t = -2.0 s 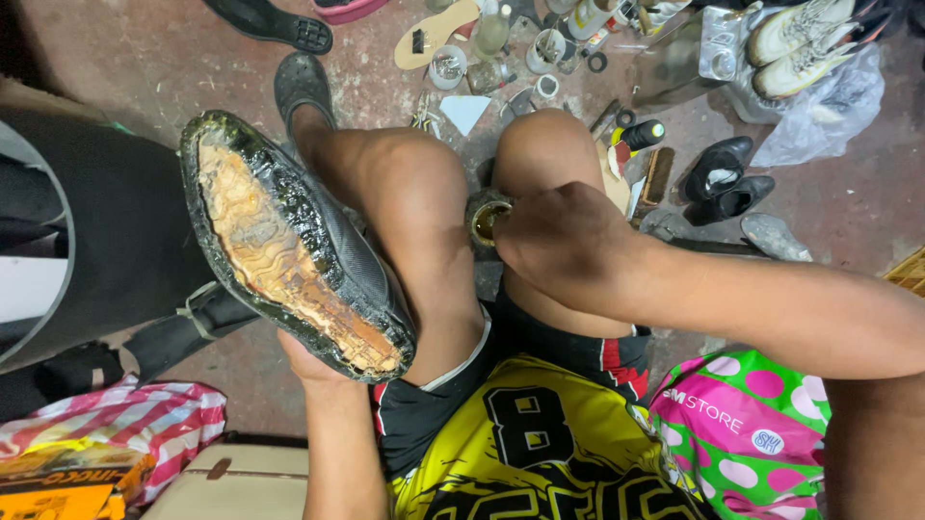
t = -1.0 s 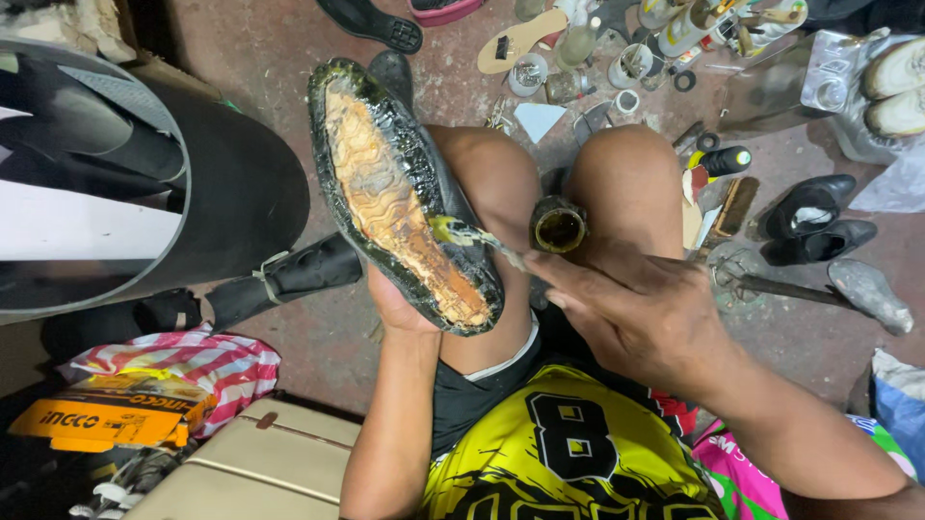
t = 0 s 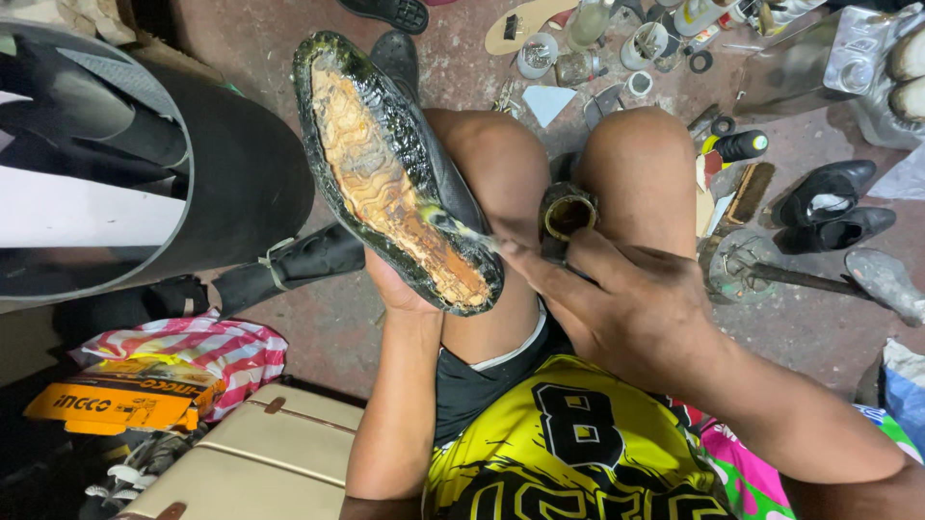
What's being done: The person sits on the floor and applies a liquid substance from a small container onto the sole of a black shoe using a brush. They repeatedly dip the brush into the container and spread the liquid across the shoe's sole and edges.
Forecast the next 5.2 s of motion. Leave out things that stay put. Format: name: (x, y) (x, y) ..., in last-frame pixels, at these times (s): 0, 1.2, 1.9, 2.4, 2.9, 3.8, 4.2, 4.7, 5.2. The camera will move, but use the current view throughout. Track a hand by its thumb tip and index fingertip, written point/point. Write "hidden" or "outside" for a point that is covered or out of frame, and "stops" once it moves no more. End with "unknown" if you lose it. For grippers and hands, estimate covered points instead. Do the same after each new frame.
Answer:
black shoe with glossy glue-coated bottom: (399, 176) (390, 171) (376, 157) (389, 269) (411, 277) (370, 93) (431, 135) (877, 72) (898, 164)
glue-crusted toothbrush with blue handle: (477, 237) (507, 279) (594, 152) (595, 68) (495, 212) (480, 35) (524, 73) (458, 120) (516, 184)
left hand: (374, 211)/(402, 180) (369, 212)/(403, 180) (360, 205)/(390, 159) (439, 198)/(478, 161) (428, 231)/(464, 200) (408, 80)/(466, 55) (447, 60)/(513, 58) (477, 125)/(516, 134) (571, 248)/(537, 180)
right hand: (550, 291)/(505, 252) (572, 308)/(527, 269) (649, 222)/(628, 218) (620, 152)/(585, 118) (499, 220)/(501, 220) (555, 241)/(543, 145) (629, 247)/(593, 234) (920, 273)/(916, 177) outside/(894, 209)

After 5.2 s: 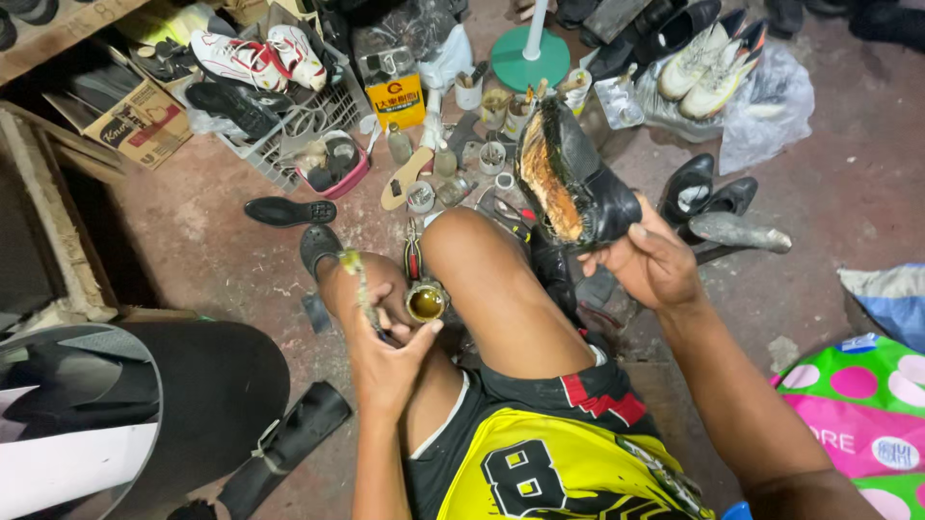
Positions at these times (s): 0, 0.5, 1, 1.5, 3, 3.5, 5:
black shoe with glossy glue-coated bottom: (572, 173) (573, 185) (565, 30) hidden hidden hidden hidden
glue-crusted toothbrush with blue handle: (367, 300) (411, 285) (362, 248) (358, 246) hidden (350, 257) (446, 120)
small glass jar of amber glue: (426, 302) (428, 307) (411, 260) (396, 250) hidden (392, 263) (367, 185)
left hand: (433, 325)/(384, 290) (440, 323)/(400, 292) (425, 280)/(382, 258) (416, 259)/(374, 234) unknown
right hand: (638, 227)/(600, 196) (657, 232)/(612, 198) (654, 51)/(614, 35) outside (474, 2)/(475, 1) (508, 182)/(500, 181) (438, 143)/(426, 135)

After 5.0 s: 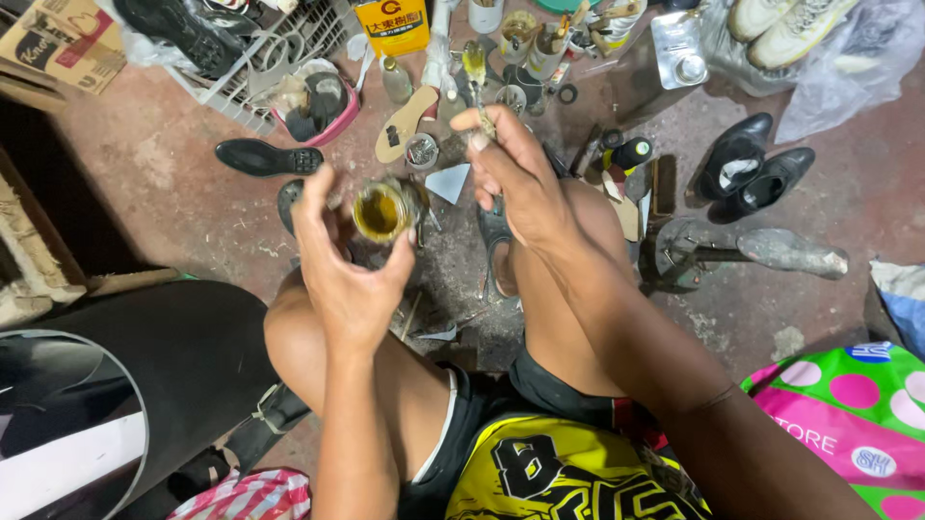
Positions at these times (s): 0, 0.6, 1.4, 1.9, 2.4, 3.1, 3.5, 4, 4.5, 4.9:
black shoe with dusty worn bottom: (579, 221) (579, 221) (579, 221) (577, 217) (593, 216) (614, 155) (353, 210) (230, 320) (188, 377) (243, 350)
glue-crusted toothbrush with blue handle: (483, 116) (454, 142) (582, 268) (575, 260) (646, 240) (626, 273) (481, 280) (481, 241) (470, 280) (399, 315)
small glass jar of amber glue: (383, 211) (369, 199) (339, 194) (338, 187) (369, 290) (410, 304) stops
left hand: (405, 234)/(325, 170) (409, 220)/(336, 167) (370, 215)/(300, 169) (365, 220)/(302, 170) (397, 299)/(344, 246) (445, 345)/(382, 280) (348, 317)/(313, 273) (234, 383)/(224, 357) (217, 421)/(216, 410) (258, 391)/(253, 391)
right hand: (472, 149)/(456, 132) (441, 195)/(433, 163) (581, 265)/(580, 281) (570, 251)/(565, 248) (667, 210)/(630, 216) (645, 144)/(584, 112) (446, 173)/(387, 204) (465, 222)/(441, 253) (487, 298)/(474, 276) (447, 332)/(431, 325)

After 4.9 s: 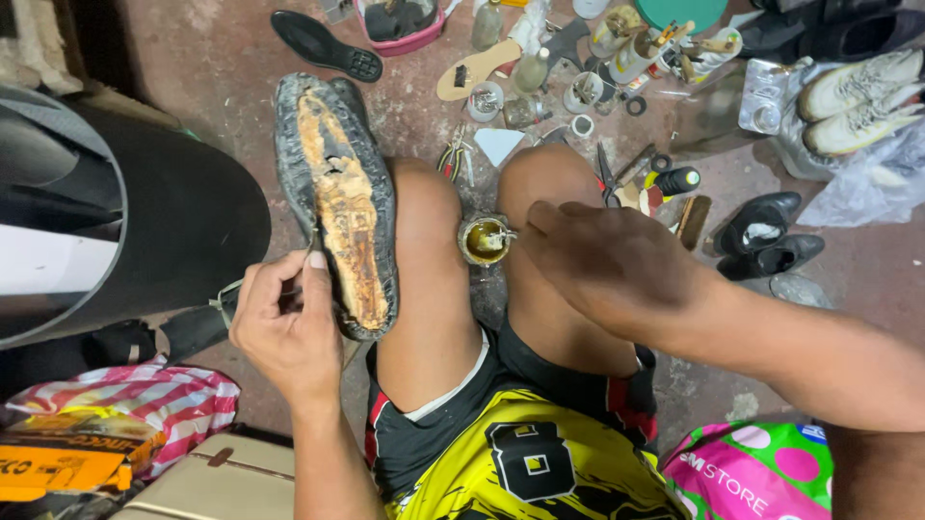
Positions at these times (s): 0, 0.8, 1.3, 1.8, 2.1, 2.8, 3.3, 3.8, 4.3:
black shoe with dusty worn bottom: (337, 205) (340, 197) (353, 199) (353, 203) (349, 205) (352, 204) (358, 200) (358, 206) (354, 207)
glue-crusted toothbrush with blue handle: (517, 234) (549, 248) (521, 232) (396, 238) (419, 315) (406, 253) (404, 257) (390, 283) (395, 321)
left hand: (312, 261)/(306, 259) (315, 268)/(312, 266) (328, 262)/(330, 263) (331, 263)/(333, 260) (324, 260)/(327, 262) (325, 263)/(326, 263) (330, 262)/(333, 262) (326, 264)/(331, 260) (313, 262)/(320, 261)
right hand: (561, 268)/(550, 254) (567, 265)/(541, 244) (591, 271)/(565, 241) (442, 284)/(412, 242) (464, 347)/(424, 303) (459, 300)/(424, 262) (446, 275)/(417, 236) (432, 317)/(399, 275) (444, 355)/(404, 312)

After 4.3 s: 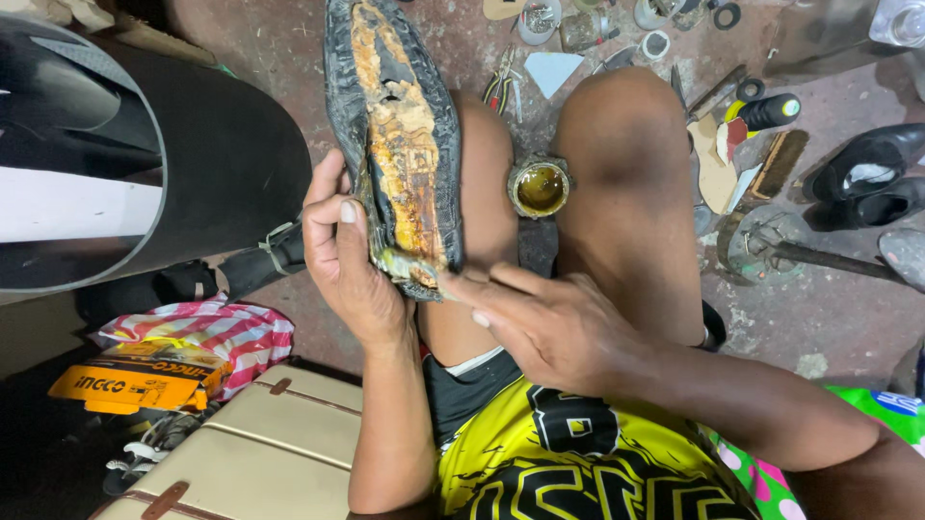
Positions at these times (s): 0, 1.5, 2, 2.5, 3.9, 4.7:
black shoe with dusty worn bottom: (395, 144) (403, 147) (406, 152) (412, 153) (406, 158) (419, 131)
glue-crusted toothbrush with blue handle: (437, 274) (452, 259) (477, 278) (471, 268) (536, 208) (524, 233)
left hand: (350, 208)/(358, 207) (361, 203)/(368, 200) (365, 201)/(374, 201) (376, 201)/(388, 208) (255, 301)/(349, 202) (258, 299)/(332, 195)
right hand: (489, 313)/(447, 266) (497, 279)/(458, 244) (522, 298)/(478, 277) (543, 284)/(474, 265) (588, 236)/(550, 210) (459, 297)/(503, 233)

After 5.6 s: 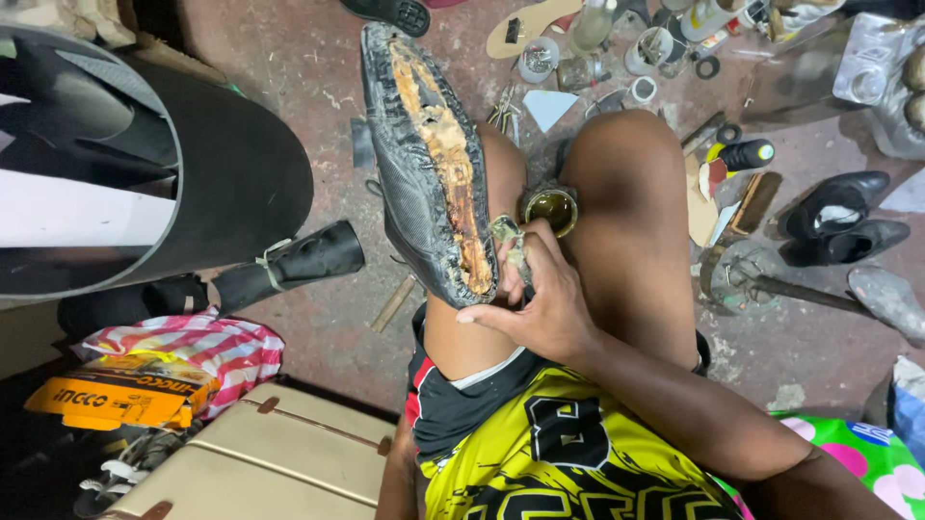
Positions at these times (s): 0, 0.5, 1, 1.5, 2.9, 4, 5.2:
black shoe with dusty worn bottom: (429, 165) (429, 165) (427, 158) (436, 161) (425, 166) (358, 146) (468, 188)
glue-crusted toothbrush with blue handle: (515, 254) (513, 257) (516, 253) (527, 252) (510, 244) (564, 203) (607, 205)
left hand: (410, 384)/(430, 398) (420, 382)/(436, 400) (405, 410)/(423, 434) (344, 312)/(359, 275) (348, 280)/(381, 176) (296, 303)/(332, 189) (258, 275)/(400, 169)
right hand: (460, 320)/(501, 260) (463, 324)/(507, 267) (467, 321)/(505, 253) (470, 320)/(507, 256) (487, 266)/(496, 249) (586, 255)/(589, 232) (641, 227)/(632, 190)

